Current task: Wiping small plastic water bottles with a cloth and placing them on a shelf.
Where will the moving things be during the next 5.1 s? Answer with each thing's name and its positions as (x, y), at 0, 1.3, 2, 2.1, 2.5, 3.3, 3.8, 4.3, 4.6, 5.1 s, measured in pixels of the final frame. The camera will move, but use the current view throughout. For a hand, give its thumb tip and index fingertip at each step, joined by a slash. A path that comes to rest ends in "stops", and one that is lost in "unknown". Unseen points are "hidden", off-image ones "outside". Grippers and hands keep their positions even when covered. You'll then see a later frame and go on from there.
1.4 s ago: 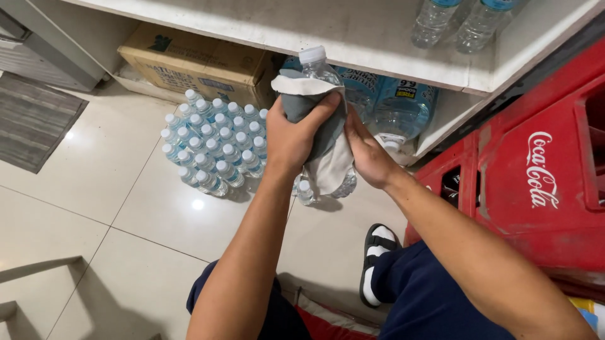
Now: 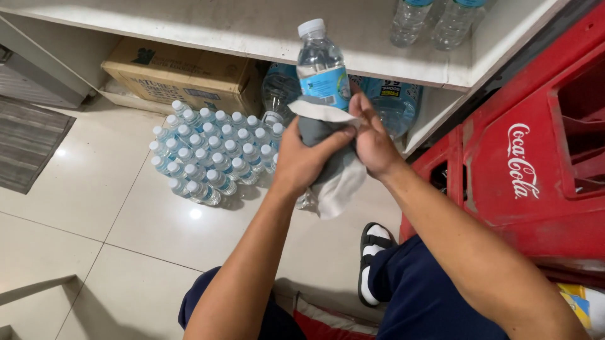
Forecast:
clear water bottle with blue label: (326, 106) (367, 80) (301, 126) (304, 130) (346, 94) (320, 103) (306, 127) (359, 86) (370, 86) (381, 82)
grey and white cloth: (330, 151) (359, 159) (280, 118) (274, 117) (340, 152) (320, 138) (278, 117) (354, 158) (361, 156) (361, 157)
left hand: (350, 136)/(337, 120) (384, 170)/(355, 126) (273, 87)/(271, 78) (256, 83)/(262, 77) (355, 134)/(333, 114) (332, 115)/(323, 105) (264, 86)/(266, 81) (376, 151)/(346, 114) (379, 175)/(354, 127) (364, 170)/(353, 115)
right hand: (362, 97)/(339, 86) (405, 60)/(351, 69) (317, 137)/(315, 99) (314, 138)/(310, 103) (370, 82)/(342, 90) (351, 106)/(336, 81) (316, 134)/(311, 106) (385, 73)/(352, 83) (402, 67)/(358, 79) (421, 62)/(363, 73)

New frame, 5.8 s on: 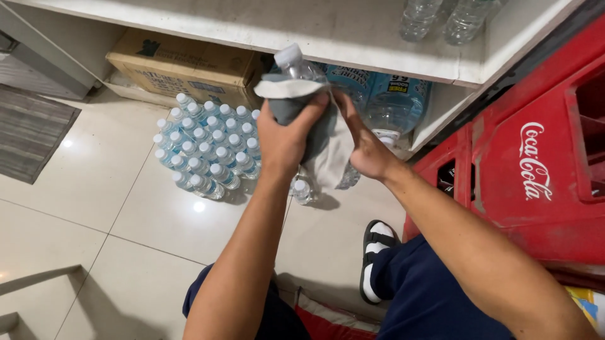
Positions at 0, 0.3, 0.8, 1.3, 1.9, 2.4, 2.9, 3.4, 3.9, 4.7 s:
clear water bottle with blue label: (321, 118) (312, 131) (353, 96) (362, 92) (314, 130) (353, 92) (383, 75) (343, 96) (312, 126) (378, 86)
grey and white cloth: (315, 127) (289, 115) (345, 149) (353, 159) (292, 115) (353, 153) (366, 151) (338, 146) (292, 118) (365, 165)
left hand: (325, 102)/(308, 89) (281, 81)/(278, 76) (358, 133)/(340, 116) (370, 140)/(365, 137) (279, 77)/(280, 73) (363, 136)/(343, 124) (368, 165)/(360, 125) (365, 145)/(339, 111) (283, 84)/(288, 80) (392, 178)/(370, 141)
right hand: (337, 119)/(335, 86) (318, 136)/(316, 103) (381, 78)/(348, 88) (400, 71)/(348, 81) (323, 135)/(319, 103) (377, 77)/(353, 93) (422, 56)/(373, 65) (392, 93)/(365, 70) (322, 130)/(326, 93) (419, 63)/(373, 73)

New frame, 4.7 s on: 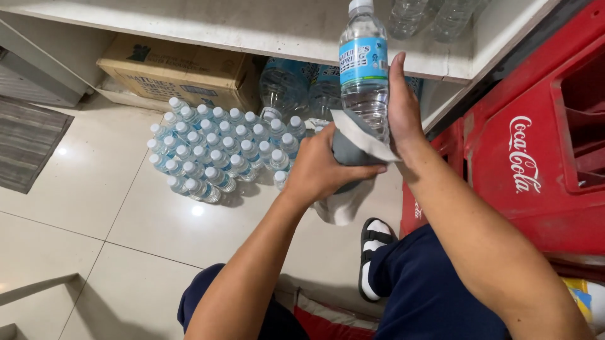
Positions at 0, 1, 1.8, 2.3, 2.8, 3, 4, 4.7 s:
clear water bottle with blue label: (364, 81) (299, 128) (371, 78) (320, 98) (305, 128) (316, 118) (319, 109) (321, 114)
grey and white cloth: (354, 161) (272, 115) (361, 153) (323, 140) (284, 118) (304, 128) (315, 137) (311, 135)
left hand: (380, 172)/(358, 137) (258, 79)/(259, 73) (366, 165)/(349, 105) (343, 122)/(322, 103) (266, 85)/(267, 82) (297, 96)/(292, 93) (329, 109)/(312, 99) (311, 106)/(306, 103)
right hand: (403, 57)/(359, 69) (305, 142)/(307, 99) (405, 54)/(354, 72) (353, 90)/(328, 78) (301, 145)/(303, 94) (323, 113)/(313, 94) (349, 97)/(328, 80) (332, 108)/(321, 102)

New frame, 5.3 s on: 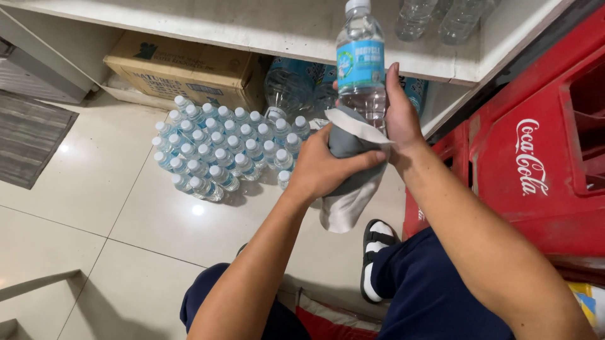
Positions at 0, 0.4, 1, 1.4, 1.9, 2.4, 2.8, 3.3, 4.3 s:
clear water bottle with blue label: (362, 85) (318, 114) (325, 117) (370, 81) (349, 90) (304, 126) (325, 102) (381, 76) (304, 123)
grey and white cloth: (354, 162) (314, 130) (313, 128) (359, 165) (350, 159) (286, 119) (309, 129) (363, 144) (285, 120)
left hand: (379, 162)/(358, 137) (326, 102)/(315, 95) (305, 99)/(301, 94) (386, 167)/(368, 144) (372, 154)/(356, 130) (288, 90)/(285, 86) (318, 108)/(307, 102) (381, 163)/(358, 126) (279, 86)/(279, 78)
right hand: (400, 62)/(346, 73) (341, 114)/(331, 86) (332, 109)/(321, 97) (406, 58)/(365, 68) (384, 71)/(358, 71) (314, 134)/(314, 93) (340, 94)/(328, 95) (414, 50)/(372, 63) (311, 132)/(314, 90)

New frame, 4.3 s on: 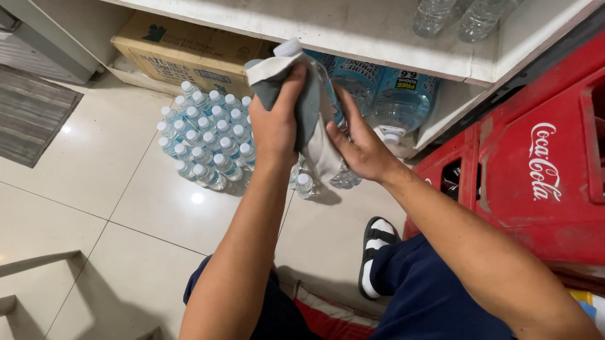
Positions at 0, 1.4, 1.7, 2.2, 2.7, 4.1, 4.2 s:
clear water bottle with blue label: (321, 115) (341, 93) (316, 112) (339, 98) (380, 79) (342, 140) (343, 140)
grey and white cloth: (302, 111) (342, 139) (309, 111) (322, 118) (368, 159) (331, 127) (332, 127)
left hand: (300, 75)/(299, 68) (363, 123)/(345, 103) (320, 84)/(306, 74) (326, 92)/(317, 86) (391, 150)/(373, 138) (330, 90)/(328, 88) (333, 91)/(332, 89)
right hand: (329, 125)/(333, 82) (379, 86)/(357, 66) (342, 109)/(336, 78) (347, 100)/(339, 88) (418, 58)/(376, 71) (358, 97)/(337, 94) (360, 97)/(339, 94)

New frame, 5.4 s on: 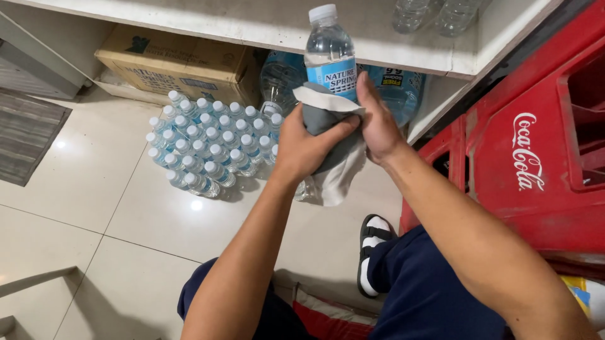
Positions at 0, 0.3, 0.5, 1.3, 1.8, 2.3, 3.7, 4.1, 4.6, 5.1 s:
clear water bottle with blue label: (334, 93) (314, 104) (311, 109) (373, 69) (315, 104) (310, 122) (296, 126) (313, 104) (379, 72) (375, 80)
grey and white cloth: (332, 137) (300, 108) (292, 106) (358, 152) (308, 125) (289, 117) (279, 110) (301, 122) (355, 163) (355, 161)
left hand: (352, 124)/(334, 105) (313, 81)/(302, 70) (290, 70)/(289, 63) (382, 146)/(356, 123) (323, 99)/(310, 91) (278, 82)/(280, 76) (275, 76)/(273, 71) (295, 90)/(293, 89) (381, 169)/(358, 137) (372, 170)/(356, 122)
right hand: (370, 74)/(334, 76) (340, 96)/(320, 75) (334, 98)/(318, 73) (408, 51)/(371, 60) (342, 101)/(328, 73) (319, 126)/(316, 99) (316, 148)/(307, 94) (322, 114)/(315, 93) (414, 54)/(363, 66) (413, 57)/(362, 57)

